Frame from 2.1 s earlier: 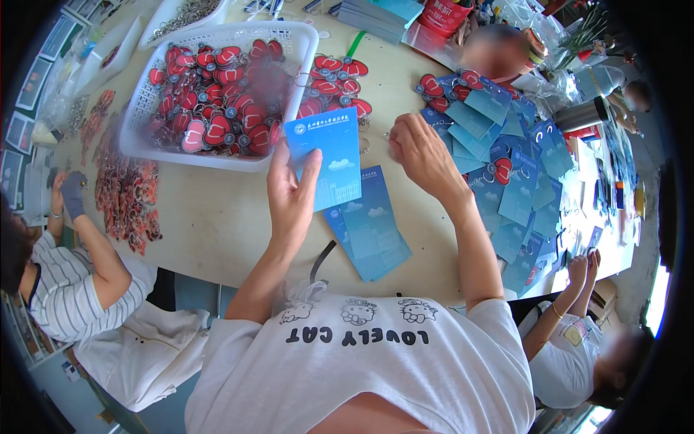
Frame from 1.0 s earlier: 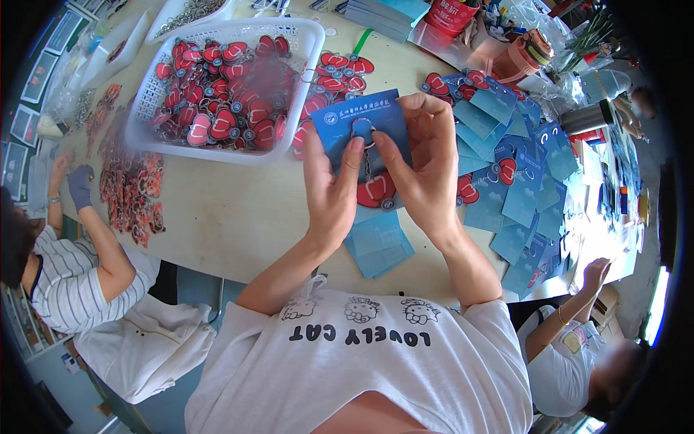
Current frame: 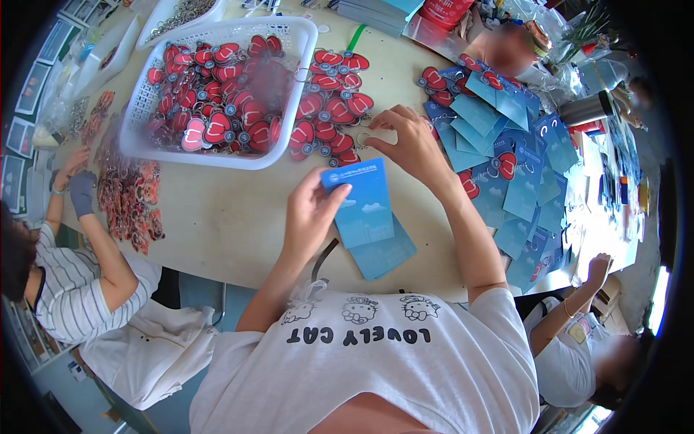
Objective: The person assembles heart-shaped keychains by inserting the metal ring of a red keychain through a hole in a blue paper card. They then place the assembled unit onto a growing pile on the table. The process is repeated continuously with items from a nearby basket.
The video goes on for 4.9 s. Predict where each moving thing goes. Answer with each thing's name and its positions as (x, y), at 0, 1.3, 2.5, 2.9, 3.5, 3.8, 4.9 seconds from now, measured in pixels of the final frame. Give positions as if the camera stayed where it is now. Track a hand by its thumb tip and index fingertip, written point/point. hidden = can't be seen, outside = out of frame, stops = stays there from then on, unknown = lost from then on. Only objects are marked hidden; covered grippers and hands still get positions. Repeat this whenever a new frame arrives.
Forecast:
blue paper card: (360, 203) (348, 155) (434, 146) (519, 107) stops
red heart keychain: (346, 158) (353, 180) (405, 168) (442, 140) (507, 91) stops
blue paper card: (380, 250) (380, 250) (380, 250) (380, 250) (349, 214) (349, 179) (407, 157)
red heart keychain: (360, 104) (360, 104) (360, 104) (360, 104) (362, 111) (378, 187) (391, 192)
left hand: (345, 184)/(338, 175) (335, 143)/(334, 127) (375, 188)/(352, 151) (359, 223)/(335, 194) (333, 195)/(326, 193) (338, 156)/(332, 148) (364, 179)/(346, 147)
right hand: (372, 138)/(380, 129) (365, 143)/(380, 120) (452, 132)/(453, 113) (509, 88)/(527, 82) (385, 111)/(386, 103) (382, 158)/(385, 152) (427, 142)/(443, 86)

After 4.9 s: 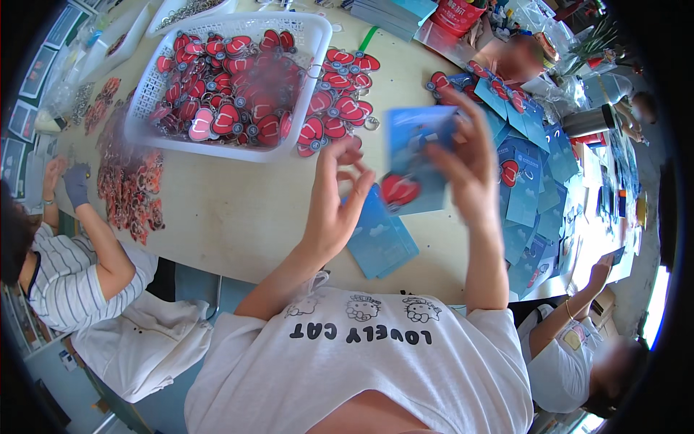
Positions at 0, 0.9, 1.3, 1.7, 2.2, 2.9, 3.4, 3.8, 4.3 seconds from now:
blue paper card: (419, 157) (522, 130) (522, 130) (522, 130) (522, 130) (522, 130) hidden hidden hidden
red heart keychain: (400, 191) (511, 99) (511, 99) (511, 99) (511, 99) (511, 99) hidden hidden hidden
blue paper card: (380, 233) (354, 220) (365, 175) (368, 198) (380, 181) (390, 173) (489, 130) (525, 115) (520, 121)
red heart keychain: hidden (362, 110) (381, 206) (371, 215) (376, 199) (383, 206) (457, 138) hidden hidden
blue paper card: hidden (383, 249) (383, 249) (383, 249) (383, 249) (383, 249) (383, 249) (383, 249) (357, 195)
left hand: (372, 178)/(356, 145) (346, 197)/(335, 186) (348, 155)/(334, 149) (360, 163)/(354, 167) (355, 165)/(365, 162) (373, 159)/(376, 140) (357, 205)/(333, 175) (368, 218)/(347, 188) (331, 180)/(322, 174)
right hand: (437, 144)/(455, 91) (382, 130)/(385, 121) (392, 159)/(397, 150) (381, 165)/(386, 157) (396, 152)/(396, 154) (399, 151)/(429, 108) (504, 113)/(522, 82) (516, 88)/(534, 73) (385, 132)/(389, 125)

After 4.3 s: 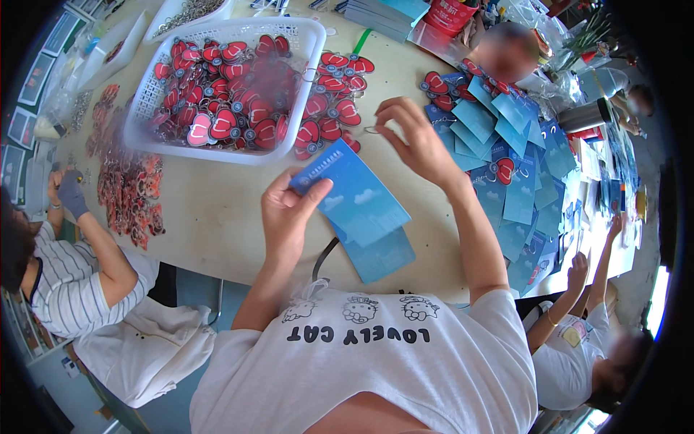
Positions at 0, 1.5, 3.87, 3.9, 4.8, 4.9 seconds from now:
blue paper card: (352, 195) (480, 121) hidden hidden hidden hidden
red heart keychain: (349, 143) (450, 133) (492, 104) (492, 104) (492, 104) hidden
blue paper card: (380, 252) (380, 252) (355, 138) (356, 139) (402, 151) (464, 130)
red heart keychain: hidden hidden (363, 174) (366, 176) (379, 179) (433, 142)
left hand: (327, 182)/(319, 176) (365, 205)/(343, 170) (341, 149)/(334, 124) (344, 152)/(338, 125) (377, 176)/(359, 140) (381, 202)/(356, 165)
right hand: (379, 133)/(384, 126) (495, 106)/(511, 77) (372, 144)/(381, 132) (372, 142)/(382, 130) (424, 136)/(444, 91) (484, 115)/(500, 82)

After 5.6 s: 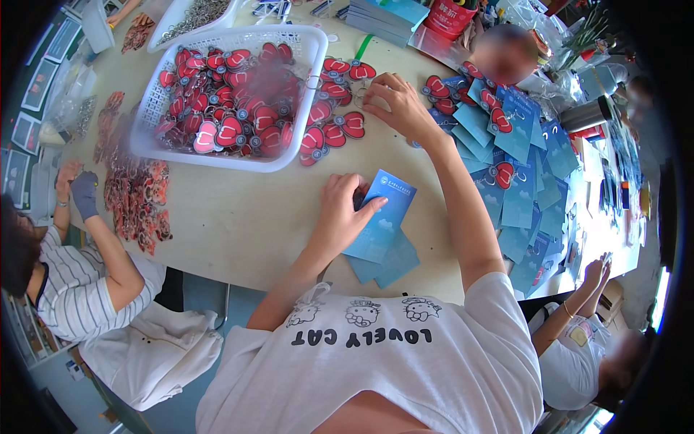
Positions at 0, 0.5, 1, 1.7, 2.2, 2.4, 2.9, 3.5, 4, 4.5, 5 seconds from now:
blue paper card: (381, 215) (327, 142) (355, 150) (370, 169) (375, 170) (371, 165) (384, 168) (389, 171) (391, 170) (406, 158) (399, 155)
red heart keychain: (339, 93) (400, 156) (364, 179) (372, 203) (378, 204) (377, 202) (387, 202) (393, 201) (393, 200) (402, 190) (398, 190)
left hand: (380, 200)/(368, 190) (322, 141)/(318, 126) (355, 149)/(349, 132) (372, 156)/(355, 126) (372, 153)/(365, 134) (364, 148)/(364, 133) (376, 141)/(373, 135) (369, 127)/(372, 129) (365, 119)/(368, 123) (365, 125)/(374, 114) (353, 128)/(370, 114)
right hand: (368, 109)/(369, 99) (400, 126)/(403, 115) (374, 142)/(390, 123) (386, 155)/(394, 119) (385, 157)/(399, 117) (379, 155)/(401, 112) (389, 151)/(402, 101) (379, 156)/(386, 114) (378, 149)/(382, 112) (388, 144)/(394, 109) (383, 145)/(397, 109)

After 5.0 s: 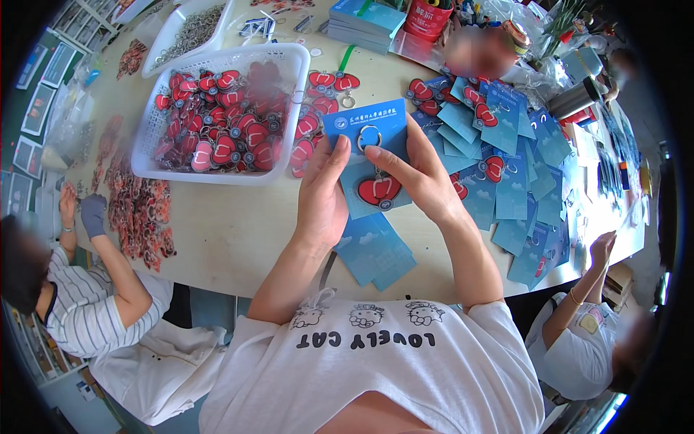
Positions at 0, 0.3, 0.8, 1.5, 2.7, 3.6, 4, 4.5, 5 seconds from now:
blue paper card: (370, 155) (359, 149) (352, 148) (360, 155) (525, 150) (519, 147) stops
red heart keychain: (378, 190) (368, 189) (362, 188) (376, 188) (522, 155) stops
blue paper card: (363, 247) (363, 247) (363, 247) (363, 247) (363, 247) (320, 180) (358, 153) (354, 153) (350, 153)
red heart keychain: (346, 81) (346, 81) (346, 81) (346, 81) (346, 81) (379, 171) (387, 189) (366, 185) (365, 198)
left hand: (337, 136)/(353, 121) (337, 136)/(345, 113) (341, 141)/(344, 121) (336, 137)/(339, 124) (357, 240)/(338, 205) (334, 157)/(314, 151) (355, 158)/(345, 134) (350, 154)/(346, 137) (345, 155)/(334, 125)
right hand: (367, 150)/(379, 114) (367, 152)/(381, 117) (364, 154)/(367, 139) (367, 138)/(377, 119) (539, 127)/(562, 124) (390, 127)/(393, 121) (376, 141)/(380, 137) (371, 142)/(379, 139) (369, 142)/(394, 117)

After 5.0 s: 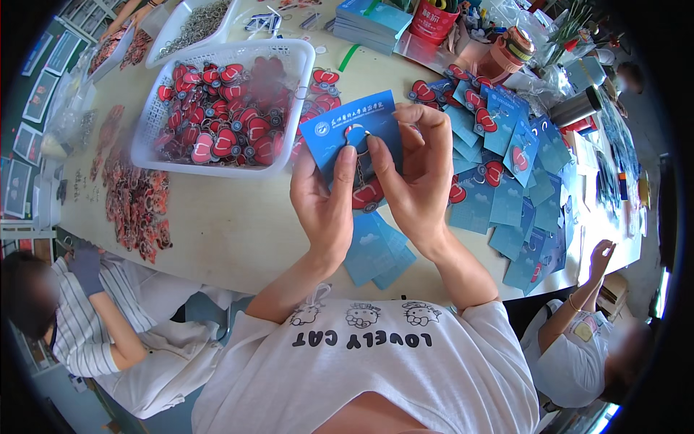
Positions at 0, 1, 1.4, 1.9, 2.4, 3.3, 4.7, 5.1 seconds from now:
blue paper card: (356, 146) (532, 155) (532, 155) (532, 155) (532, 155) (532, 155) hidden hidden
red heart keychain: (367, 194) (526, 132) (526, 132) (526, 132) (526, 132) (526, 132) hidden hidden
blue paper card: (369, 250) (352, 233) (351, 248) (344, 212) (339, 161) (343, 173) (534, 146) (534, 146)
red heart keychain: (342, 132) (342, 132) (377, 118) (389, 116) (349, 194) (356, 208) (523, 117) (523, 117)
blue paper card: hidden hidden hidden (359, 234) (359, 234) (359, 234) (350, 241) (350, 191)
red heart keychain: hidden hidden hidden hidden hidden hidden (314, 116) (356, 174)
left hand: (348, 151)/(338, 121) (339, 225)/(324, 208) (341, 220)/(336, 210) (334, 193)/(336, 178) (332, 157)/(328, 141) (333, 167)/(339, 147) (336, 206)/(335, 208) (336, 150)/(331, 151)
right hand: (372, 140)/(398, 115) (413, 125)/(415, 94) (384, 114)/(381, 103) (403, 148)/(404, 139) (365, 151)/(370, 139) (364, 164)/(385, 131) (336, 126)/(340, 120) (364, 173)/(364, 163)

